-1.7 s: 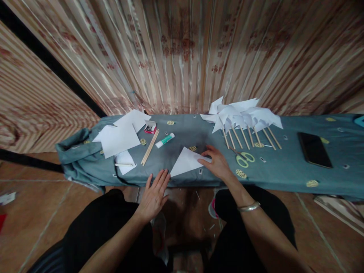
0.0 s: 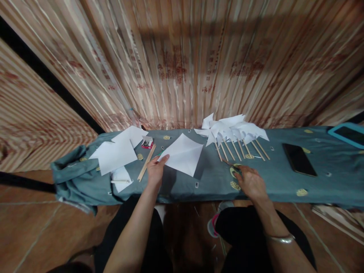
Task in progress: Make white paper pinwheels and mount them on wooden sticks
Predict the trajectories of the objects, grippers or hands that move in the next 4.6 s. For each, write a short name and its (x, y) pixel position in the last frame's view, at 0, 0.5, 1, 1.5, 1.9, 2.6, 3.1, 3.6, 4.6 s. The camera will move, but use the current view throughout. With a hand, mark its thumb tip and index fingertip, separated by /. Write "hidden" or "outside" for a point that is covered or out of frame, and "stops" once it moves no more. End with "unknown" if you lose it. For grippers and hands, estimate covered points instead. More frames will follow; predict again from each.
creased white paper square: (183, 154) (184, 153) (173, 146) (162, 139) (166, 141) (177, 142) (177, 141) (175, 142) (179, 144)
green-handled scissors: (234, 168) (224, 203) (189, 188) (191, 169) (191, 178) (195, 174) stops
right hand: (236, 172)/(235, 168) (227, 209)/(225, 203) (192, 192)/(191, 187) (192, 168)/(186, 170) (189, 183)/(184, 179) (194, 177)/(188, 176) (194, 177)/(188, 176) (191, 179)/(188, 176) (192, 180)/(188, 177)

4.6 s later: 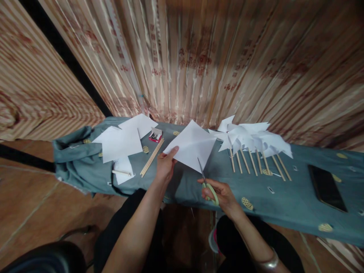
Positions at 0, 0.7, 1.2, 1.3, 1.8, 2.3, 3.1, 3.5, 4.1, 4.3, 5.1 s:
creased white paper square: (193, 144) (192, 146) (194, 150) (195, 149) (196, 151) (197, 151) (198, 152) (197, 152) (190, 148) (184, 149) (208, 164)
green-handled scissors: (206, 184) (204, 183) (204, 182) (204, 182) (205, 183) (205, 182) (205, 182) (205, 181) (204, 188) (213, 196) (230, 170)
left hand: (180, 147)/(178, 146) (179, 149)/(177, 147) (181, 151)/(179, 150) (182, 151)/(179, 150) (183, 152)/(180, 150) (184, 152)/(181, 151) (185, 153)/(182, 151) (185, 153)/(181, 151) (178, 150)/(175, 148) (172, 149)/(170, 147) (184, 155)/(193, 159)
right hand: (203, 189)/(197, 183) (200, 190)/(195, 183) (199, 189)/(195, 183) (200, 188)/(195, 183) (200, 188)/(200, 184) (201, 187)/(202, 188) (200, 186)/(200, 189) (199, 186)/(200, 189) (202, 195)/(198, 192) (216, 202)/(207, 199) (217, 175)/(220, 170)

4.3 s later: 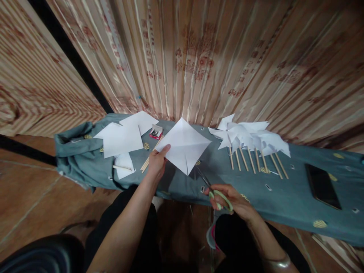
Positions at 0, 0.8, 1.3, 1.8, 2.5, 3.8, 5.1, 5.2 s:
creased white paper square: (184, 145) (207, 160) (196, 158) (178, 142) (183, 145) (182, 145) (187, 149) (188, 149)
green-handled scissors: (212, 191) (228, 167) (213, 168) (199, 189) (198, 186) (198, 185) stops
left hand: (173, 145)/(170, 143) (184, 151)/(192, 155) (204, 169)/(199, 162) (183, 152)/(177, 148) (189, 156)/(182, 149) (184, 154)/(179, 146) (189, 159)/(185, 151) (189, 160)/(185, 150)
right hand: (214, 196)/(205, 194) (215, 171)/(218, 166) (205, 168)/(208, 161) (194, 192)/(192, 190) (193, 191)/(191, 191) (192, 194)/(192, 189) (193, 189)/(193, 185) (192, 189)/(192, 185)

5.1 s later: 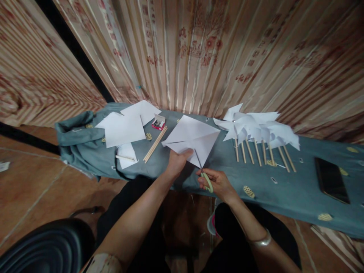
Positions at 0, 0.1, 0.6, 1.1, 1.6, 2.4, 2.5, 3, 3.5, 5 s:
creased white paper square: (191, 140) (191, 140) (193, 140) (195, 140) (197, 141) (195, 140) (191, 137) (190, 140) (205, 160) (182, 134)
green-handled scissors: (203, 174) (203, 174) (204, 173) (204, 171) (205, 170) (204, 171) (204, 174) (230, 165) (238, 156) (205, 177)
left hand: (193, 150)/(189, 142) (193, 151)/(189, 141) (194, 152)/(190, 143) (196, 152)/(193, 146) (197, 153)/(194, 148) (196, 151)/(192, 146) (192, 148)/(188, 141) (186, 150)/(183, 143) (196, 166)/(196, 159) (173, 138)/(177, 134)
right hand: (197, 180)/(196, 176) (196, 180)/(196, 176) (196, 180)/(195, 175) (196, 178)/(196, 174) (196, 175)/(199, 175) (196, 179)/(195, 172) (197, 182)/(196, 173) (224, 169)/(220, 167) (228, 161)/(227, 157) (199, 182)/(196, 182)

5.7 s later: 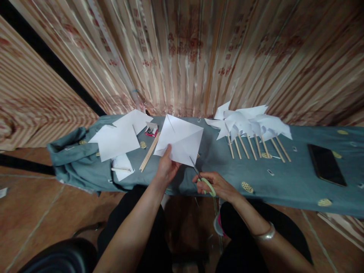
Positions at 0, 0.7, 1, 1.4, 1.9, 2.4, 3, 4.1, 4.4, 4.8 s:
creased white paper square: (179, 140) (180, 141) (179, 141) (181, 142) (183, 143) (186, 144) stops
left hand: (171, 146)/(174, 142) (170, 146)/(174, 141) (170, 146)/(173, 141) (172, 147)/(176, 143) (174, 147)/(178, 143) (177, 148)/(180, 144) (178, 150)/(181, 145) (180, 151)/(183, 148) (180, 150)/(182, 146) (178, 150)/(180, 145)

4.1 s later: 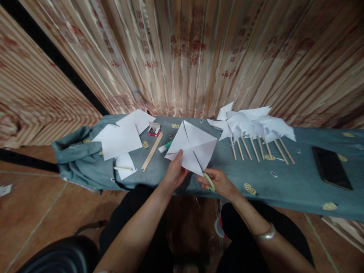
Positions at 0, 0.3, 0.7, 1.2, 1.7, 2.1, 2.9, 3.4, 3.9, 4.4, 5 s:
creased white paper square: (191, 147) (191, 146) (189, 145) (181, 146) (197, 167) (202, 154) (170, 139) (172, 139) (178, 142) stops
green-handled scissors: (204, 174) (204, 173) (203, 179) (222, 170) (226, 162) (230, 156) (205, 170) (202, 178) stops
left hand: (183, 151)/(185, 148) (182, 150)/(185, 146) (180, 150)/(183, 145) (173, 148)/(175, 144) (192, 162)/(192, 160) (176, 146)/(193, 151) (175, 148)/(164, 135) (177, 147)/(167, 135) (184, 151)/(175, 139) stops
right hand: (196, 181)/(200, 183) (195, 179)/(201, 183) (196, 186)/(196, 183) (215, 175)/(213, 173) (216, 168)/(217, 159) (218, 159)/(220, 154) (197, 173)/(196, 176) (196, 186)/(197, 187) stops

